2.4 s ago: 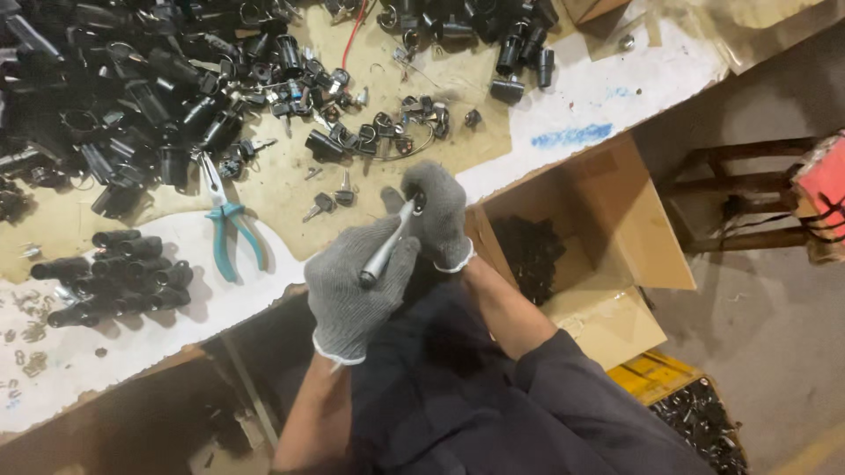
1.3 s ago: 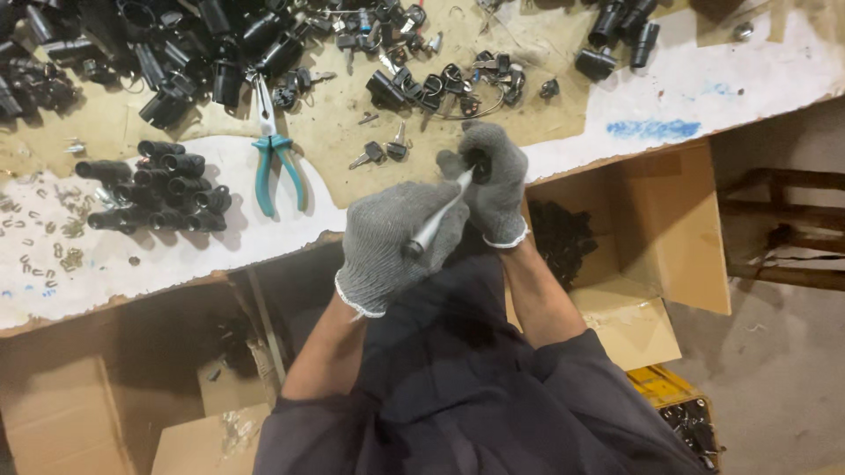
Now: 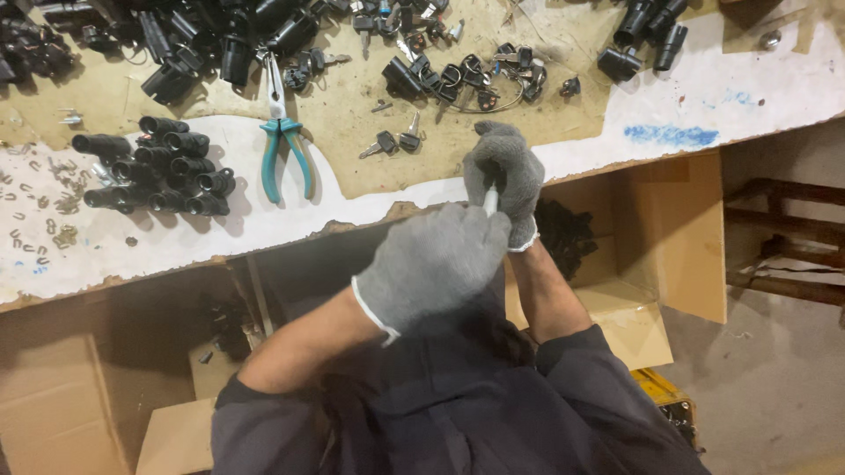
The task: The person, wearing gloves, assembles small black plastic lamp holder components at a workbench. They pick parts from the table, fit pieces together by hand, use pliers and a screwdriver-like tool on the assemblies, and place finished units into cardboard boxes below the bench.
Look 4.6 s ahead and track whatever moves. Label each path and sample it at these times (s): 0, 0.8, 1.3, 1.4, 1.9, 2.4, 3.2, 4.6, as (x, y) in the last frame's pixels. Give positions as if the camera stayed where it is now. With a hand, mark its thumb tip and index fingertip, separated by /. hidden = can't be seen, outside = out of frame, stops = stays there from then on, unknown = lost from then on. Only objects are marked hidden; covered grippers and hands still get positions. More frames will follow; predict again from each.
silver screwdriver-like tool: (488, 206) (456, 222) (454, 234) (421, 243) (375, 196) (382, 201) (431, 202) (460, 188)
black plastic cylindrical housing: (492, 174) (483, 169) (477, 166) (480, 171) (480, 158) (492, 153) (476, 162) (474, 155)
left hand: (486, 238)/(488, 225) (481, 213)/(477, 214) (482, 236)/(476, 210) (448, 236)/(437, 216) (342, 213)/(365, 178) (374, 230)/(375, 188) (410, 239)/(413, 204) (450, 220)/(456, 186)
right hand: (466, 152)/(480, 149) (453, 180)/(472, 153) (455, 148)/(476, 125) (453, 156)/(483, 130) (447, 144)/(478, 130) (470, 149)/(492, 125) (443, 160)/(476, 122) (444, 150)/(463, 123)

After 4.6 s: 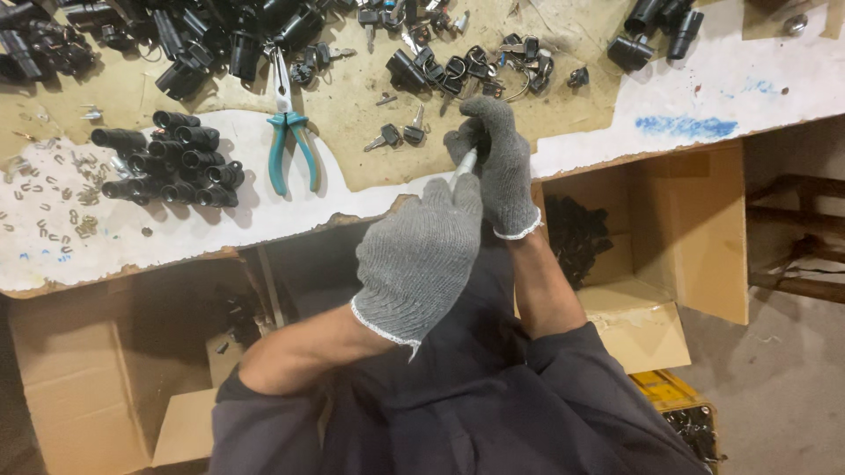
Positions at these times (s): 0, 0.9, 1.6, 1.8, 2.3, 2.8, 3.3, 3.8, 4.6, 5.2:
silver screwdriver-like tool: (461, 174) (454, 175) (447, 183) (437, 173) (411, 147) (386, 122) (373, 118) (377, 113) (373, 113) (361, 108)
black plastic cylindrical housing: (478, 142) (458, 146) hidden hidden hidden (499, 104) (463, 74) (419, 36) (473, 162) hidden
left hand: (451, 207)/(457, 172) (446, 212)/(451, 169) (450, 180)/(458, 162) (452, 153)/(453, 158) (455, 188)/(451, 141) (390, 141)/(382, 113) (377, 149)/(362, 123) (379, 145)/(365, 116) (375, 145)/(359, 118) (366, 139)/(346, 112)
right hand: (448, 138)/(467, 110) (438, 138)/(461, 117) (448, 144)/(461, 130) (451, 141)/(461, 128) (434, 146)/(455, 127) (476, 85)/(495, 76) (443, 37)/(433, 16) (386, 26)/outside (442, 158)/(451, 120) (385, 84)/(405, 69)

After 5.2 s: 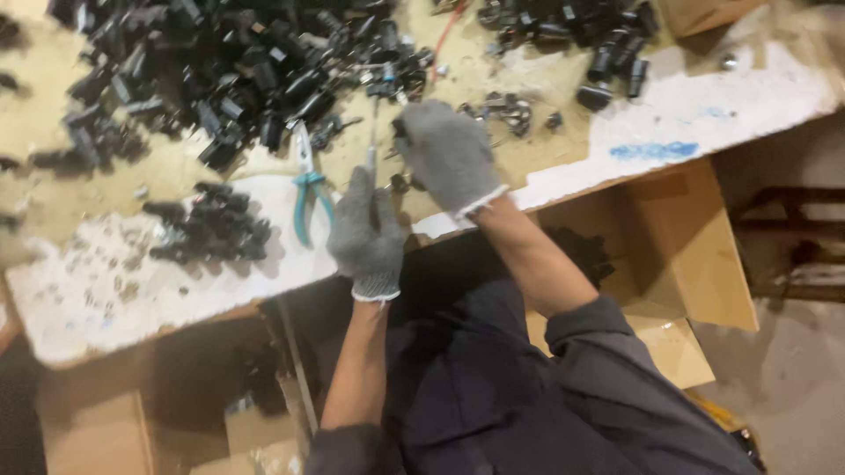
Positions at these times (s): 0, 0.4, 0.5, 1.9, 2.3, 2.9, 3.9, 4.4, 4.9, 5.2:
black plastic cylindrical housing: (403, 142) (423, 132) (428, 158) (453, 167) (453, 163) (448, 164) (446, 172) (450, 173) stops
left hand: (378, 191)/(360, 169) (384, 189)/(361, 164) (387, 189)/(365, 169) (320, 227)/(305, 214) (63, 224)/(47, 213) (131, 186)/(130, 163) (306, 211)/(309, 198) (414, 181)/(408, 167) (439, 175)/(438, 160) (444, 171)/(449, 159)
right hand: (391, 144)/(407, 130) (414, 146)/(425, 126) (416, 170)/(428, 146) (437, 171)/(448, 149) (441, 166)/(446, 146) (434, 163)/(438, 147) (438, 182)/(443, 158) (449, 181)/(450, 157) (471, 165)/(460, 150) (466, 169)/(459, 156)

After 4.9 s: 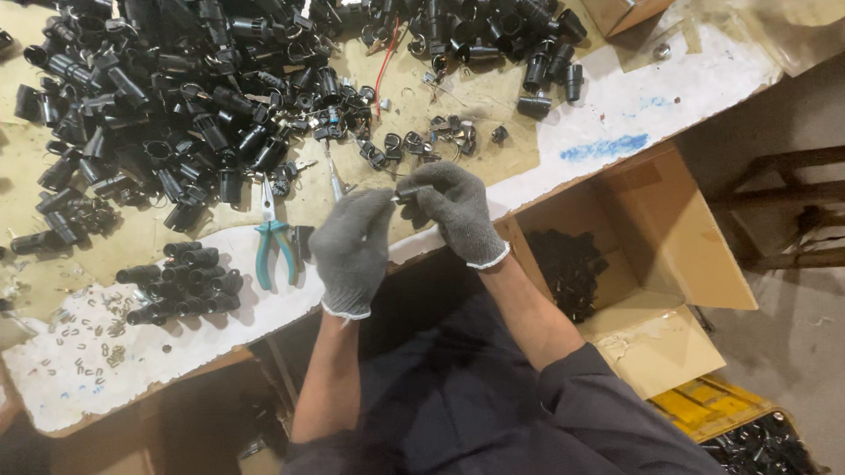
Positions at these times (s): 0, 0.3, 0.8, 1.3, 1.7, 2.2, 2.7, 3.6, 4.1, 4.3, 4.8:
black plastic cylindrical housing: (413, 197) (410, 199) (377, 237) (300, 279) (244, 310) (241, 304) stops
bunch of black-headed keys: (425, 142) (425, 142) (425, 142) (425, 142) (425, 142) (425, 142) (425, 142) (425, 142) (435, 142) (480, 101) (441, 136)
thin curved wire: (431, 162) (431, 162) (431, 162) (431, 162) (431, 162) (431, 162) (431, 162) (431, 162) (448, 147) (457, 139) (487, 113)
left hand: (390, 204)/(386, 191) (394, 201)/(395, 189) (411, 219)/(386, 190) (298, 287)/(273, 280) (240, 301)/(214, 299) (99, 297)/(93, 285) (156, 287)/(142, 270) (173, 311)/(178, 306) (400, 244)/(396, 232) (393, 244)/(387, 231) (394, 240)/(385, 227)
right hand: (423, 190)/(414, 177) (420, 194)/(414, 182) (435, 190)/(416, 181) (428, 192)/(416, 182) (423, 191)/(419, 183) (423, 188)/(419, 179) (423, 190)/(416, 181) (416, 184)/(424, 140) (400, 133)/(422, 132) (507, 56)/(495, 81) (488, 36)/(470, 48)

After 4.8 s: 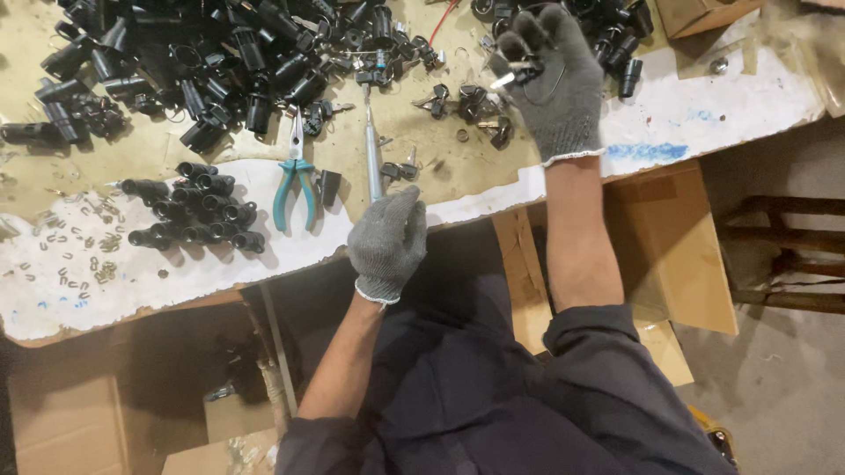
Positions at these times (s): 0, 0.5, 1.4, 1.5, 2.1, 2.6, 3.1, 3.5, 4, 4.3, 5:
bunch of black-headed keys: (491, 106) (474, 109) (443, 102) (439, 108) (496, 122) (505, 177) (484, 182) (482, 187) (498, 189) (515, 191) (382, 282)
pair of black-headed keys: (399, 172) (399, 172) (399, 172) (399, 172) (399, 172) (414, 172) (399, 131) (394, 151) (401, 153) hidden hidden
thin curved wire: (549, 90) (545, 75) (533, 31) stops
left hand: (419, 205)/(414, 189) (420, 203)/(417, 187) (422, 205)/(419, 187) (423, 204)/(418, 189) (410, 192)/(409, 180) (402, 170)/(410, 154) (395, 125)/(379, 127) (375, 123)/(369, 136) (391, 151)/(393, 137) (414, 161)/(419, 152) (401, 295)/(409, 282)
right hand: (567, 8)/(545, 17) outside (430, 131)/(439, 89) (419, 135)/(431, 63) (509, 62)/(490, 89) (527, 126)/(508, 122) (518, 145)/(493, 139) (509, 152)/(494, 147) (528, 142)/(510, 141) (544, 153)/(529, 145) (176, 448)/(153, 401)

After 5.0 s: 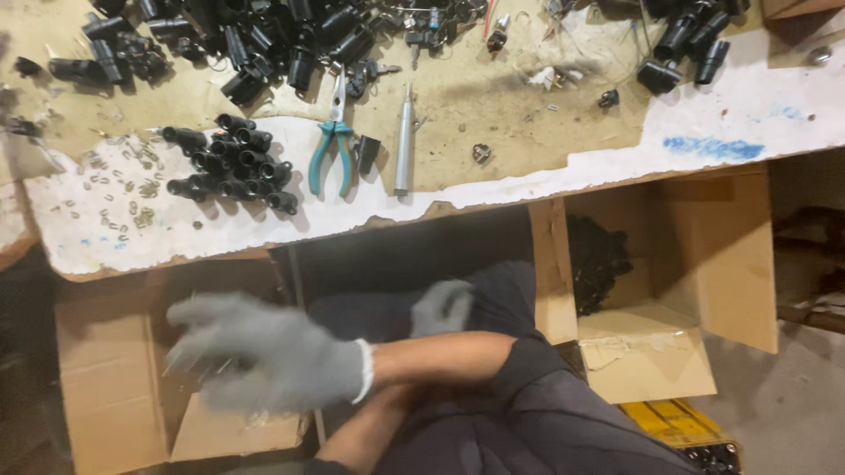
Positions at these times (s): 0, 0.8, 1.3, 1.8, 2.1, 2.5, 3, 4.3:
bunch of black-headed keys: (409, 261) (244, 350) stops
small round metal and black part: (482, 153) hidden hidden (464, 137) (450, 150) hidden hidden hidden
left hand: (431, 273)/(440, 261) (489, 154)/(486, 138) (477, 153)/(479, 141) (459, 144)/(456, 130) (437, 167)/(439, 140) (143, 111)/(130, 92) unknown
right hand: (205, 402)/(184, 353) (591, 133)/(620, 112) (587, 94)/(604, 86) (510, 116)/(512, 107) (443, 172)/(453, 160) (465, 174)/(468, 161) (488, 155)/(491, 149) (533, 34)/(514, 42)

